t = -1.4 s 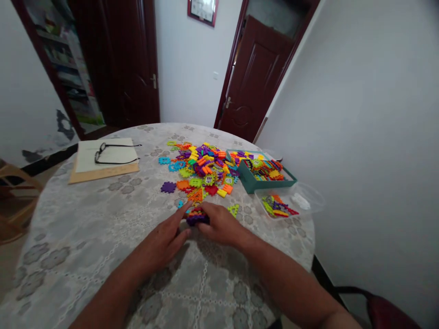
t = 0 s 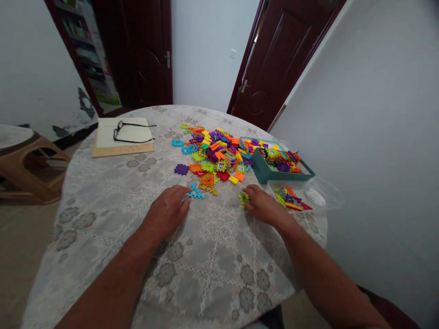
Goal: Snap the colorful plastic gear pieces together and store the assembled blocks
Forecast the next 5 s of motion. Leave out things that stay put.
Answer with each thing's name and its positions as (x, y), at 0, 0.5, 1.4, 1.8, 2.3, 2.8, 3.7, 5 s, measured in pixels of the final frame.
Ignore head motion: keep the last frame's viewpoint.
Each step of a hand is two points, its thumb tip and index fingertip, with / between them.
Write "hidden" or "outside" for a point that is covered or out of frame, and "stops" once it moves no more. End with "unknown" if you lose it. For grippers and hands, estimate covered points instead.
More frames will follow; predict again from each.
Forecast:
lime green triangle piece: (244, 198) (246, 209) (194, 194) (192, 195) (193, 197) (194, 197) (196, 205) (194, 206)
light blue triangle piece: (195, 192) (195, 192) (189, 193) (191, 190) (190, 197) (191, 199) (189, 200) (187, 203)
orange triangle piece: (207, 180) (207, 180) (207, 180) (207, 180) (205, 196) (204, 197) (202, 200) (198, 201)
yellow triangle piece: (211, 190) (211, 190) (211, 190) (211, 190) (211, 190) (211, 190) (209, 195) (206, 182)
left hand: (189, 200)/(193, 192) (188, 201)/(193, 195) (183, 200)/(187, 185) (187, 197)/(191, 184) (188, 198)/(193, 189) (188, 198)/(194, 190) (189, 207)/(196, 191) (192, 208)/(194, 203)
right hand: (247, 204)/(241, 194) (250, 212)/(243, 202) (197, 200)/(196, 189) (194, 203)/(193, 190) (203, 204)/(203, 198) (227, 174)/(226, 179) (209, 201)/(210, 193) (208, 194)/(204, 192)

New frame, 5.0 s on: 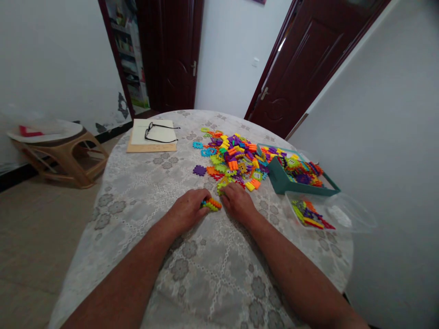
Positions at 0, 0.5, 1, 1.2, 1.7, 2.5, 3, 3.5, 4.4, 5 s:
lime green triangle piece: (210, 207) (210, 204) (210, 205) (209, 205) (207, 198) (209, 203) (216, 207) (310, 208) hidden hidden
yellow triangle piece: (222, 186) (222, 186) (220, 191) (220, 186) (211, 193) (212, 195) hidden hidden hidden hidden
red square gear piece: hidden (239, 184) (240, 184) (240, 184) (240, 184) (240, 184) (240, 184) (240, 184) (240, 184) (231, 197)
lime green square gear piece: hidden (234, 192) (235, 192) (236, 193) (238, 193) (238, 193) (238, 193) (238, 193) (238, 193) (230, 209)
left hand: (208, 208)/(210, 203) (206, 208)/(208, 196) (205, 208)/(210, 191) (204, 207)/(211, 187) (206, 200)/(209, 179) (206, 189)/(206, 182) (214, 196)/(218, 186) (210, 194)/(213, 191) (212, 197)/(213, 194) (212, 203)/(214, 196)
right hand: (223, 197)/(219, 194) (235, 198)/(235, 196) (224, 193)/(222, 192) (225, 193)/(221, 190) (210, 206)/(208, 194) (209, 208)/(205, 191) (210, 211)/(208, 200) (309, 197)/(315, 191) (246, 190)/(243, 182) (230, 204)/(226, 196)

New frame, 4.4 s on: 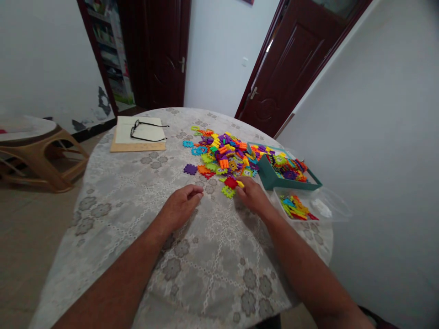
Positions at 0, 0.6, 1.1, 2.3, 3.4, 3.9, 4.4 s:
red square gear piece: (231, 183) (222, 195) (223, 186) (205, 205) (196, 192) (201, 198) (202, 198)
lime green square gear piece: (228, 192) (222, 207) (221, 211) hidden hidden hidden (203, 194)
small lime green triangle piece: hidden (207, 196) (207, 196) (207, 196) (232, 187) (259, 147) hidden
purple triangle piece: hidden (210, 187) (210, 187) (210, 187) (234, 193) (262, 152) hidden
left hand: (203, 195)/(205, 193) (203, 201)/(206, 195) (205, 195)/(206, 190) (200, 205)/(202, 203) (196, 193)/(196, 191) (200, 196)/(201, 197) (200, 196)/(201, 197)
right hand: (237, 187)/(234, 180) (221, 202)/(217, 194) (222, 192)/(222, 182) (214, 203)/(212, 201) (230, 181)/(230, 185) (254, 148)/(259, 148) (264, 139)/(264, 138)

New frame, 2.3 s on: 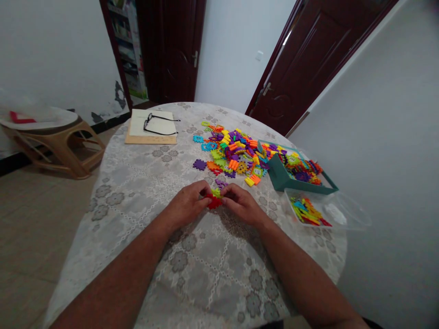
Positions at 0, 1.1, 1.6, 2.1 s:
red square gear piece: (213, 201) (206, 187) (211, 192) (212, 193)
small lime green triangle piece: (216, 193) (242, 184) (273, 144) hidden
purple triangle piece: (220, 184) (246, 191) (276, 151) hidden
left hand: (208, 201)/(210, 199) (205, 188)/(205, 186) (209, 192)/(209, 193) (209, 192)/(210, 193)
right hand: (222, 200)/(220, 198) (239, 179)/(240, 182) (267, 145)/(271, 146) (278, 137)/(278, 136)

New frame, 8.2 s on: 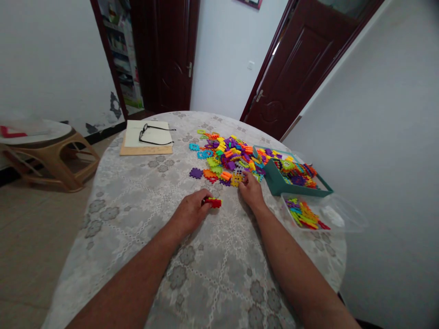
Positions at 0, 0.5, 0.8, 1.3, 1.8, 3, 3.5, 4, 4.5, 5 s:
yellow square gear piece: (236, 180) (231, 184) (230, 185) (210, 193) (213, 196) (214, 197) (212, 195) (211, 198) stops
gray gear piece: hidden hidden hidden (239, 176) hidden hidden (218, 187) (212, 192) stops
lime green window piece: hidden hidden hidden hidden hidden hidden (223, 175) (223, 175) (224, 180) (211, 190)
left hand: (210, 205)/(214, 204) (211, 204)/(214, 203) (211, 204)/(214, 204) (205, 201)/(209, 194) (209, 202)/(212, 200) (208, 203)/(211, 203) (207, 202)/(211, 197) (206, 203)/(209, 195) (208, 204)/(210, 200) (207, 201)/(211, 190)
right hand: (242, 183)/(241, 174) (235, 186)/(234, 179) (235, 186)/(233, 182) (217, 197)/(214, 195) (226, 179)/(224, 171) (240, 175)/(243, 168) (225, 187)/(223, 184) (221, 188)/(216, 184) (228, 184)/(227, 183) (217, 192)/(214, 193)

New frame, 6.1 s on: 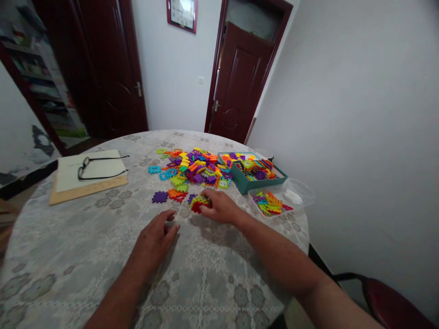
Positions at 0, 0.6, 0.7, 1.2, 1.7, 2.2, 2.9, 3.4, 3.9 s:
red square gear piece: (197, 207) (232, 187) (237, 185) (254, 174) hidden hidden hidden hidden hidden
purple window piece: (192, 197) (192, 197) (192, 197) (192, 197) (194, 201) (172, 230) (170, 224) (176, 227) (170, 227)
lime green square gear piece: hidden (181, 188) (181, 188) (181, 188) (181, 188) (181, 188) (186, 205) (177, 216) (178, 218)
left hand: (176, 225)/(176, 214) (177, 228)/(179, 220) (177, 228)/(179, 220) (176, 230)/(180, 224) (174, 230)/(178, 224) (169, 226)/(174, 220) (165, 230)/(171, 222) (169, 231)/(175, 221) (169, 229)/(170, 227)

